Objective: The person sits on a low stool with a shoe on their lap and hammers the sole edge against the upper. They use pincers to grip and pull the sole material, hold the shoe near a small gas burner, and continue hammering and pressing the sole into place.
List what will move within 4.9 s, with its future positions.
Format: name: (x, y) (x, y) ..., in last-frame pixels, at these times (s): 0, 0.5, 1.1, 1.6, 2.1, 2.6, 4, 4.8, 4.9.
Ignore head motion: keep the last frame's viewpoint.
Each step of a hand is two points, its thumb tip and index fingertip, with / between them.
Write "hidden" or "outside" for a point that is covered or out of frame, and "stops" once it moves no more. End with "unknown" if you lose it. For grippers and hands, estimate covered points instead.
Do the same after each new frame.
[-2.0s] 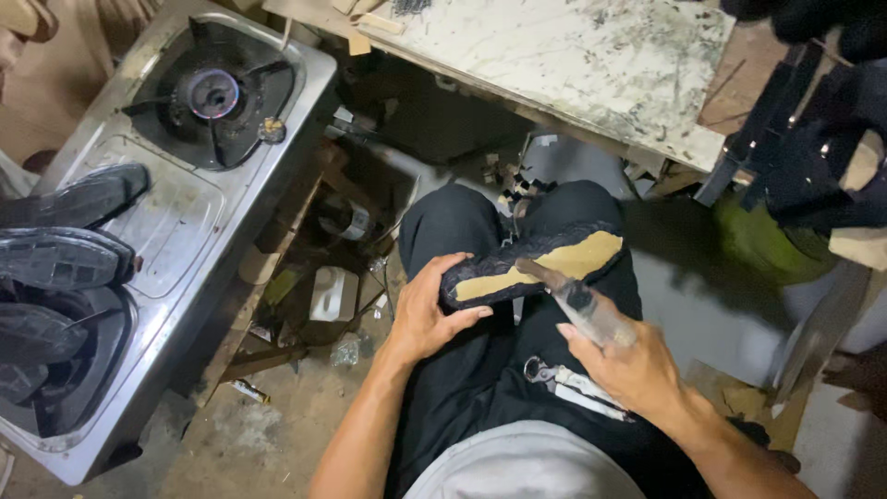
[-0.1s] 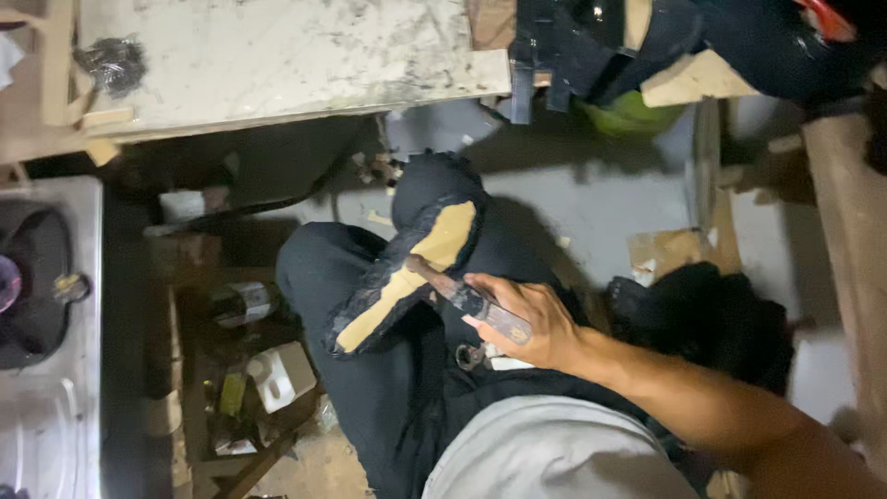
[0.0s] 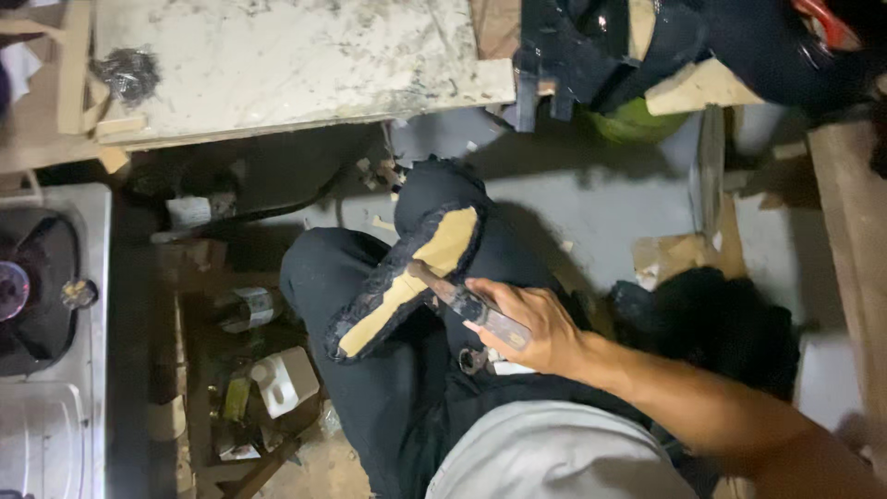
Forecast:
black lace shoe on a wooden last: (405, 283) (422, 260) (422, 269) (481, 322) (465, 328) (419, 297) (484, 310) (497, 284) (503, 285)
hammer with white wrapped handle: (481, 312) (684, 310) (520, 212) (471, 41) (477, 53) (477, 53) (484, 37) (470, 59) (470, 59)
pincers with white handles: (496, 363) (496, 363) (496, 363) (496, 363) (496, 363) (497, 343) (368, 44) stops
black strap with gold buckle: (528, 72) (528, 72) (528, 72) (528, 72) (528, 72) (528, 72) (528, 72) outside outside
left hand: (382, 458)/(244, 391) (424, 285)/(383, 233) (433, 302)/(388, 245) (468, 398)/(436, 318) (436, 338)/(470, 309) (364, 288)/(428, 271) (523, 373)/(449, 293) (535, 354)/(468, 284) (542, 357)/(470, 283)
right hand: (478, 331)/(476, 284) (557, 322)/(544, 297) (516, 246)/(532, 239) (487, 79)/(477, 21) (503, 235)/(497, 208) (529, 330)/(518, 308) (508, 70)/(505, 42) (493, 12)/(552, 1) (504, 2)/outside

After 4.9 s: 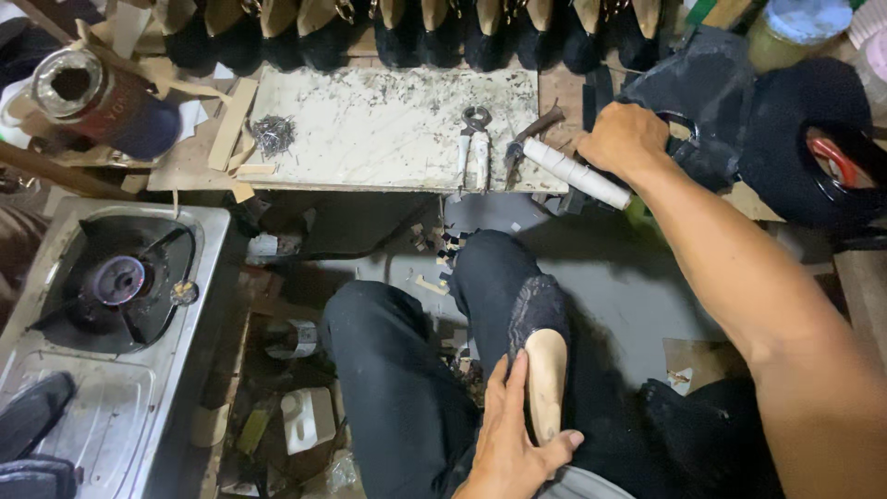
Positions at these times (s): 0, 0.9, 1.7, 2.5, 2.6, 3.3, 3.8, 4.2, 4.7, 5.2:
black lace shoe on a wooden last: (542, 360) (543, 381) (543, 381) (543, 381) (543, 381) (538, 396) (563, 398) (559, 410) (578, 447) (657, 495)
black strap with gold buckle: (590, 125) (547, 331) (553, 396) (547, 406) (547, 407) (548, 434) (570, 439) (558, 452) outside (550, 473)
left hand: (573, 438)/(511, 353) (508, 364)/(518, 344) (500, 412)/(508, 417) (507, 419)/(509, 422) (508, 419)/(510, 421) (509, 432)/(507, 433) (525, 438)/(521, 437) (514, 453)/(507, 450) outside outside/(522, 434)
right hand: (570, 132)/(600, 128) (559, 333)/(548, 325) (615, 401)/(604, 407) (586, 406)/(580, 414) (583, 409)/(579, 416) (573, 424)/(567, 421) (582, 427)/(578, 416) (579, 453)/(570, 437) (604, 497)/(585, 456) (612, 454)/(594, 425)

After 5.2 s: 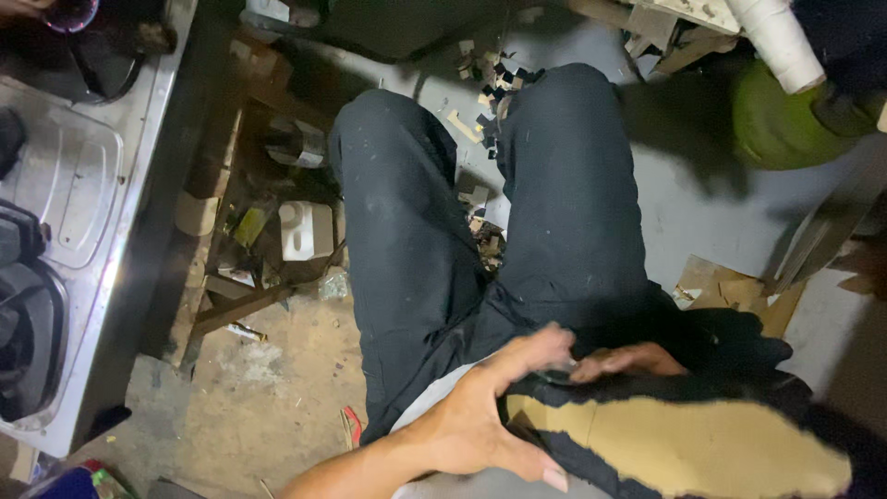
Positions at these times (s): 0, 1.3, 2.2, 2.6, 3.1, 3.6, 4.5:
black lace shoe on a wooden last: (679, 441) (489, 220) (492, 212) (492, 213) (494, 212) (493, 216) (505, 204)
hammer with white wrapped handle: (769, 28) (769, 28) (769, 28) (769, 28) (769, 28) (769, 28) (628, 359)
black strap with gold buckle: (557, 374) (438, 226) (443, 239) (448, 239) (450, 235) (455, 238) (460, 217)
left hand: (550, 487)/(548, 336) (447, 282)/(423, 180) (459, 254)/(455, 194) (460, 262)/(458, 194) (466, 256)/(458, 196) (474, 261)/(456, 206) (475, 248)/(459, 192)
right hand: (615, 365)/(607, 332) (450, 225)/(446, 214) (478, 242)/(449, 217) (468, 257)/(461, 244) (467, 233)/(464, 222) (603, 92)/(622, 56) (560, 322)/(560, 306)

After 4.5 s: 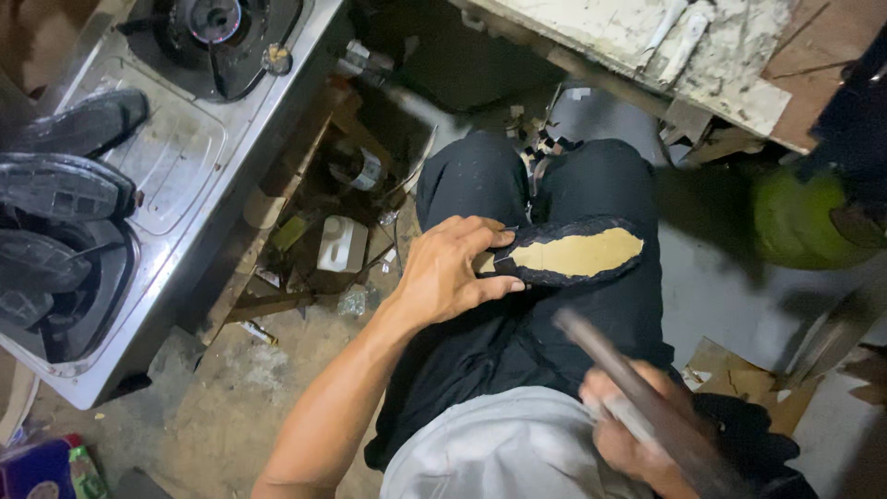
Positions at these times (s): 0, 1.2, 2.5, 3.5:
black lace shoe on a wooden last: (547, 255) (552, 244) (559, 335) (541, 273)
hammer with white wrapped handle: (644, 416) (554, 312) (661, 375) (681, 350)
black strap with gold buckle: (503, 261) hidden (558, 343) (516, 253)
left hand: (513, 290)/(506, 239) (503, 275)/(509, 194) (508, 381)/(539, 320) (484, 305)/(471, 260)
right hand: (580, 373)/(582, 358) (554, 329)/(569, 282) (634, 397)/(644, 361) (641, 369)/(648, 357)

